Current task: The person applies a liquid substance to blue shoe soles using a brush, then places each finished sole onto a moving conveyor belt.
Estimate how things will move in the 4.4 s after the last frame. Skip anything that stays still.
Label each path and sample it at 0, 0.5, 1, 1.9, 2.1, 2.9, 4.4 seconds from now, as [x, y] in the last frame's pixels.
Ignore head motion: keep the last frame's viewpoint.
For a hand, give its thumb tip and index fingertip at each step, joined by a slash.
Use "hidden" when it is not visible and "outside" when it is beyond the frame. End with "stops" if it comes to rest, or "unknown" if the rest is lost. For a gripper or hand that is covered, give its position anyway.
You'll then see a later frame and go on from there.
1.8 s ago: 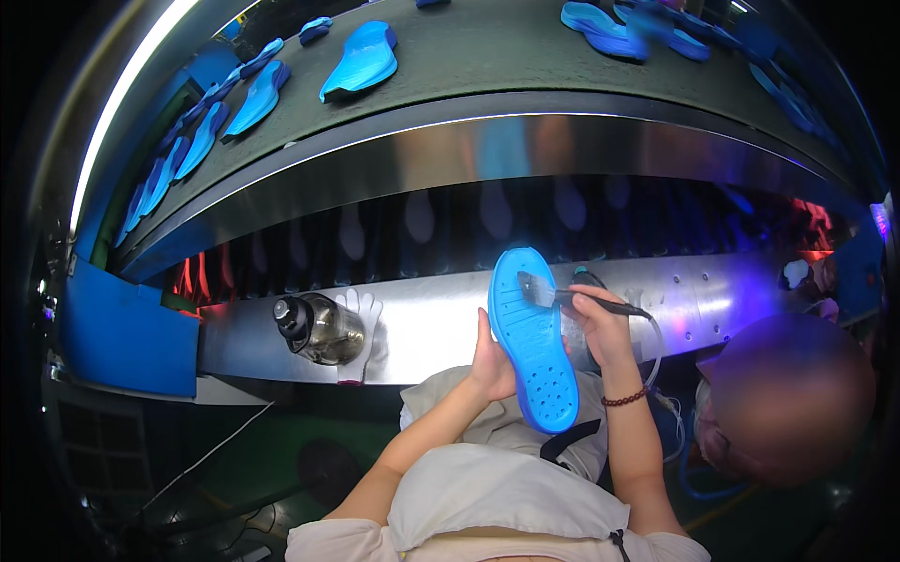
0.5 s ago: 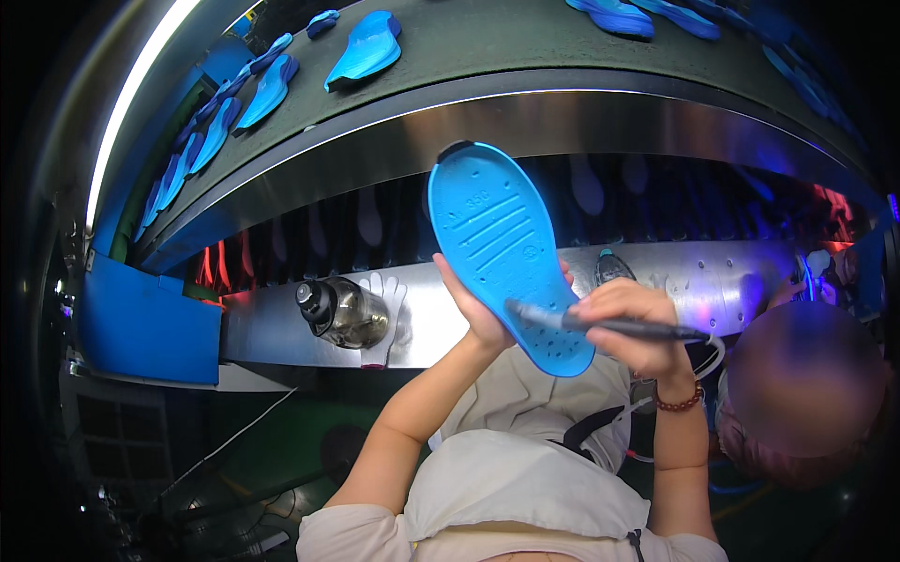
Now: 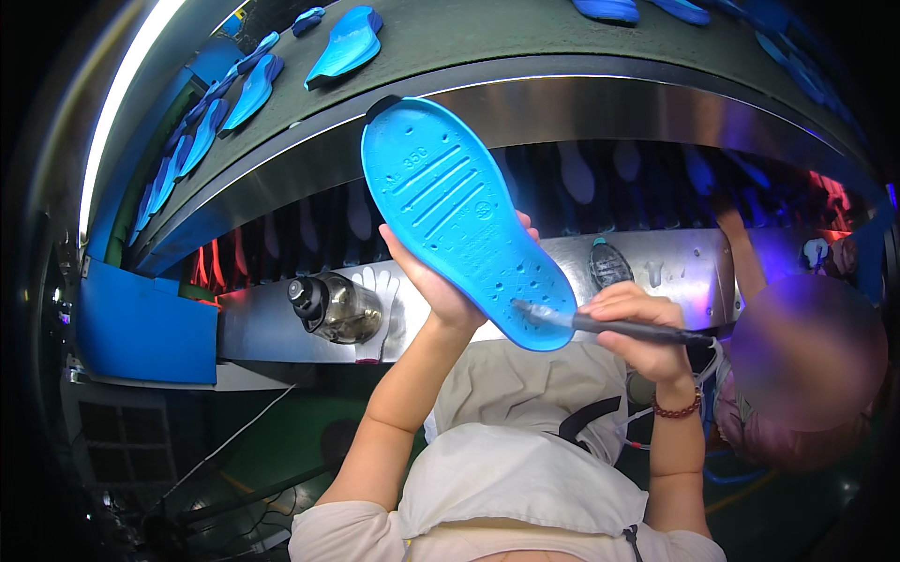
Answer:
black-handled brush with feed tube: [610, 326] [597, 354] [613, 371] [614, 302] [574, 372] [612, 334] [623, 385]
blue shoe sole: [464, 229] [560, 201] [576, 322] [520, 285] [501, 274] [475, 232] [555, 327]
left hand: [373, 230]/[491, 190] [477, 252]/[542, 236] [539, 295]/[562, 309] [440, 236]/[536, 225] [431, 239]/[518, 223] [383, 205]/[487, 177] [540, 292]/[551, 312]
right hand: [595, 349]/[590, 328] [580, 367]/[570, 340] [608, 386]/[592, 370] [591, 312]/[585, 290] [565, 362]/[560, 350] [607, 349]/[597, 325] [616, 384]/[599, 377]

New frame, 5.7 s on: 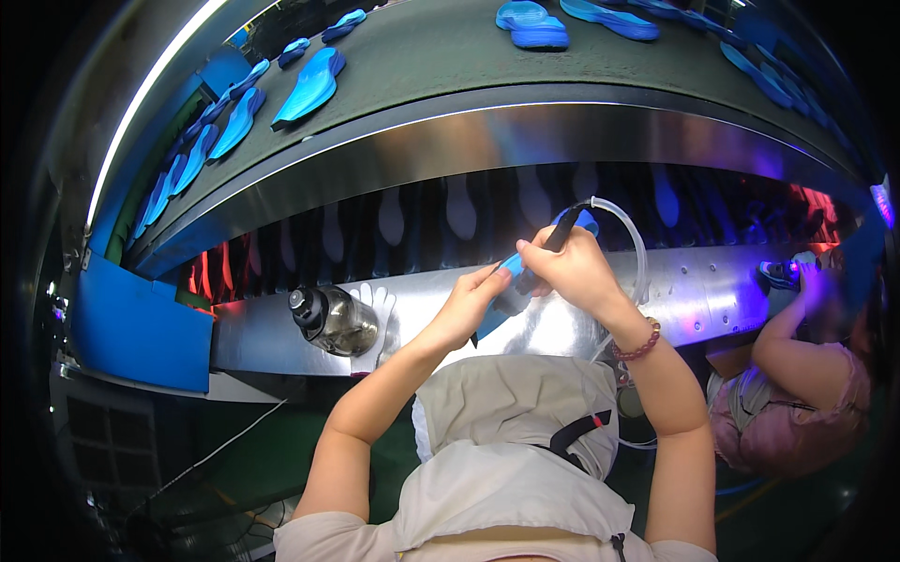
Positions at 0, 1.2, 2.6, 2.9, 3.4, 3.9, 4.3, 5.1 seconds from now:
black-handled brush with feed tube: [548, 249] [508, 308] [611, 323] [674, 254] [686, 273] [688, 277] [684, 287] [697, 284]
blue shoe sole: [527, 275] [492, 255] [510, 258] [403, 59] [405, 46] stops
blue shoe sole: [532, 25] [532, 25] [532, 25] [532, 25] [532, 25] outside outside [595, 64]
blue shoe sole: [609, 18] [609, 18] [609, 18] [609, 18] [609, 18] [609, 18] outside [606, 31]
left hand: [508, 271]/[521, 279] [465, 260]/[493, 263] [430, 272]/[469, 258] [349, 90]/[412, 64] [518, 47]/[484, 25] [574, 30]/[575, 5] [618, 26]/[599, 13] [454, 113]/[459, 98]
right hand: [522, 245]/[528, 266] [502, 314]/[507, 290] [650, 299]/[605, 311] [724, 255]/[682, 246] [728, 275]/[694, 264] [725, 281]/[695, 272] [717, 288]/[687, 279] [697, 285]/[696, 273]

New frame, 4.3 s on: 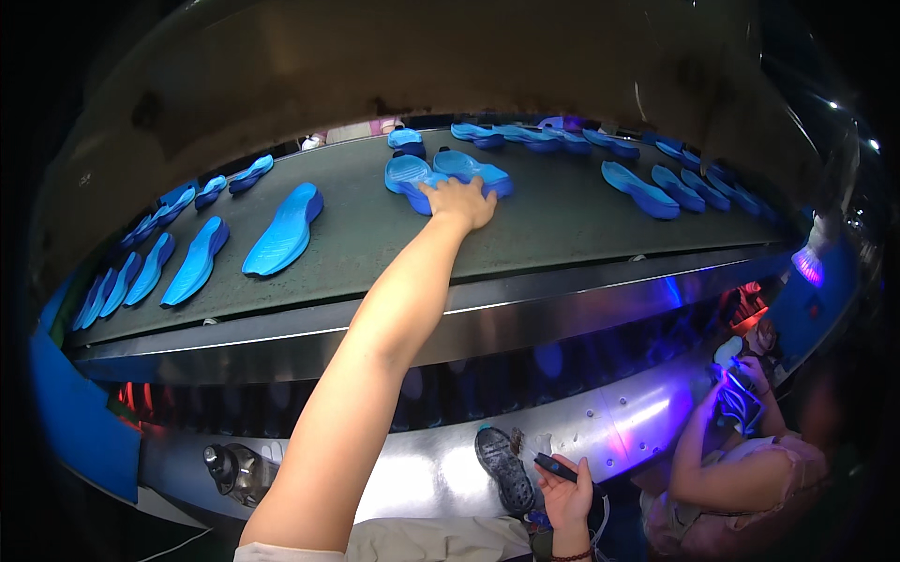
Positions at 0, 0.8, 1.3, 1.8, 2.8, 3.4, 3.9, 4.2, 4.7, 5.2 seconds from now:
black-handled brush with feed tube: [550, 465] [557, 469] [513, 477] [458, 487] [421, 478] [450, 508] [457, 537] [470, 535] [455, 513] [471, 559]
blue shoe sole: [413, 183] [350, 311] [392, 479] [384, 471] [408, 467] [396, 475] [341, 440] [342, 436] [408, 429] [434, 499]
blue shoe sole: [472, 173] [461, 206] stops
left hand: [489, 195]/[474, 179] [282, 345]/[292, 321] [349, 447]/[401, 438] [337, 443]/[383, 434] [355, 443]/[418, 436] [337, 444]/[415, 439] [282, 433]/[365, 414] [275, 424]/[362, 406] [334, 452]/[405, 438] [392, 478]/[430, 490]
right hand: [587, 460]/[554, 457] [557, 470]/[556, 457] [504, 480]/[499, 465] [444, 493]/[437, 479] [408, 476]/[409, 463] [435, 510]/[425, 496] [449, 539]/[440, 526] [458, 541]/[450, 527] [451, 523]/[446, 505] outside/[443, 559]

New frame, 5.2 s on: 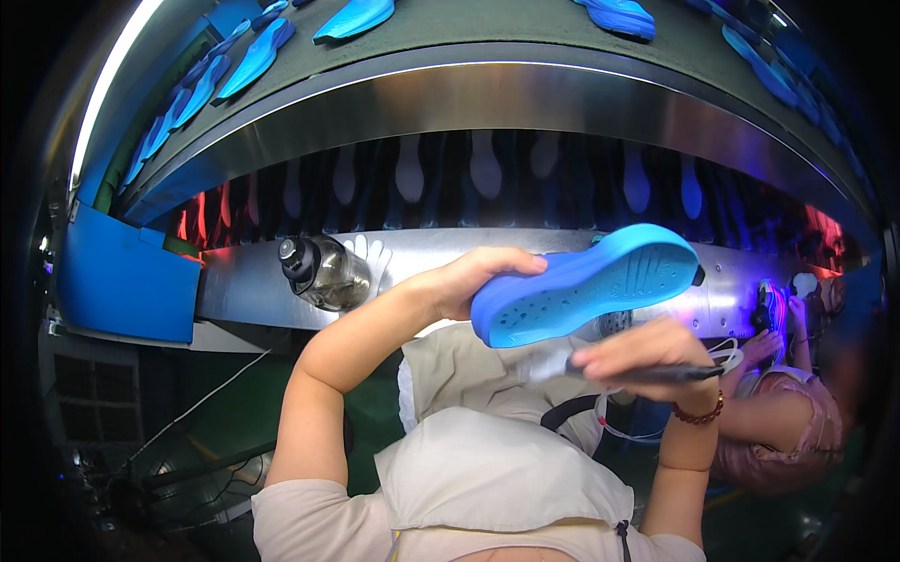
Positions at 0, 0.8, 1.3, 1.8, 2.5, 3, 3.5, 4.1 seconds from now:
black-handled brush with feed tube: [619, 370] [628, 360] [559, 357] [608, 331] [596, 331] [595, 355] [615, 360] [667, 322]
blue shoe sole: [585, 287] [529, 269] [503, 243] [488, 234] [540, 179] [567, 175] [582, 307] [554, 273]
left hand: [543, 253]/[567, 283] [450, 216]/[500, 235] [444, 205]/[526, 205] [404, 187]/[504, 172] [463, 209]/[536, 196] [487, 181]/[556, 188] [558, 269]/[565, 294] [519, 252]/[529, 268]
right hand: [602, 378]/[589, 364] [615, 367]/[612, 346] [558, 345]/[558, 333] [578, 358]/[577, 336] [584, 344]/[583, 322] [578, 370]/[577, 348] [611, 371]/[598, 358] [645, 329]/[637, 308]

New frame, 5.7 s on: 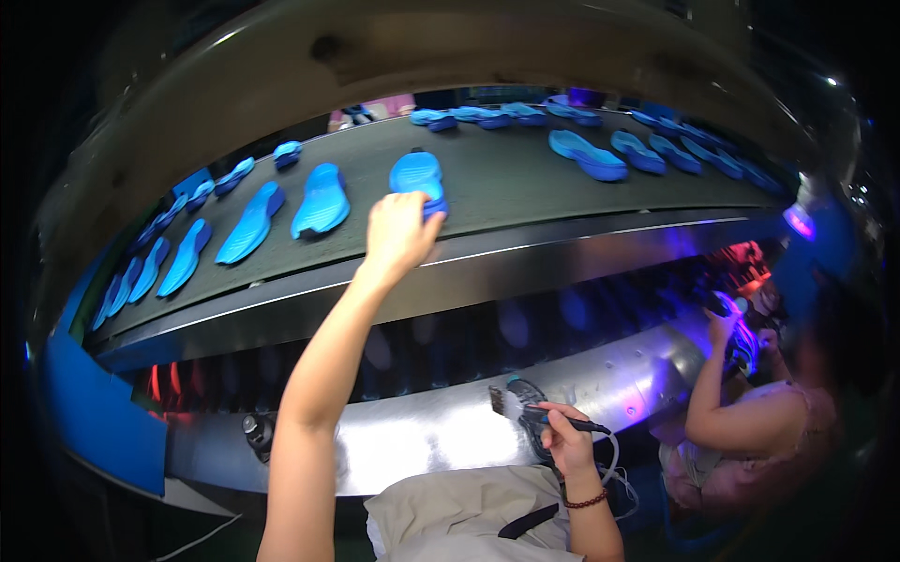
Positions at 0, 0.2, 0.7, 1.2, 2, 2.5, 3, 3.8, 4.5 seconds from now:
black-handled brush with feed tube: [548, 416] [559, 411] [564, 402] [519, 368] [528, 445] [533, 413] [550, 412] [550, 442] [551, 444]
blue shoe sole: [418, 184] [421, 243] [443, 421] [477, 418] [498, 430] [481, 401] [448, 366] [445, 357] [503, 356]
left hand: [439, 219]/[426, 199] [395, 269]/[371, 251] [405, 416]/[448, 408] [425, 391]/[494, 391] [447, 395]/[510, 392] [424, 374]/[498, 372] [377, 362]/[462, 341] [369, 352]/[453, 339] [453, 371]/[489, 365]
right hand: [552, 412]/[540, 405] [563, 406]/[551, 399] [557, 408]/[553, 391] [514, 371]/[510, 360] [529, 439]/[519, 425] [527, 422]/[518, 411] [534, 435]/[529, 422] [528, 446]/[522, 431] [533, 451]/[521, 432]

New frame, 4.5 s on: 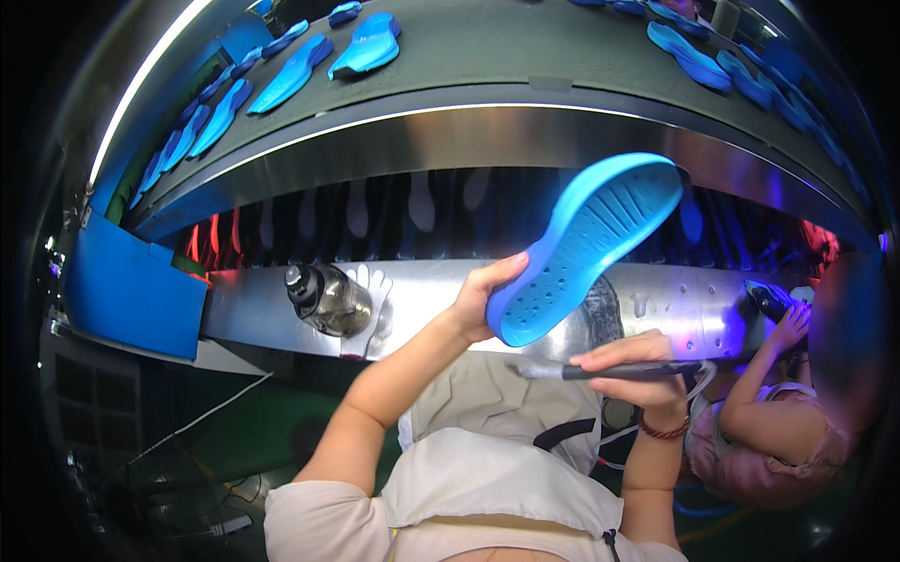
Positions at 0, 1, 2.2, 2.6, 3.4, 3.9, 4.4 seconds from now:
black-handled brush with feed tube: [609, 370] [615, 347] [581, 375] [585, 348] [600, 367] [618, 376] [594, 287]
blue shoe sole: [584, 250] [542, 302] [490, 258] [553, 225] [578, 241] [557, 324] [567, 282]
left hand: [520, 255]/[561, 256] [484, 260]/[523, 284] [417, 217]/[505, 209] [492, 241]/[551, 234] [512, 220]/[561, 236] [540, 287]/[544, 309] [531, 261]/[547, 276]
right hand: [587, 371]/[581, 346] [609, 360]/[606, 342] [576, 376]/[571, 360] [581, 349]/[577, 328] [572, 381]/[565, 359] [606, 378]/[591, 366] [570, 292]/[571, 294]

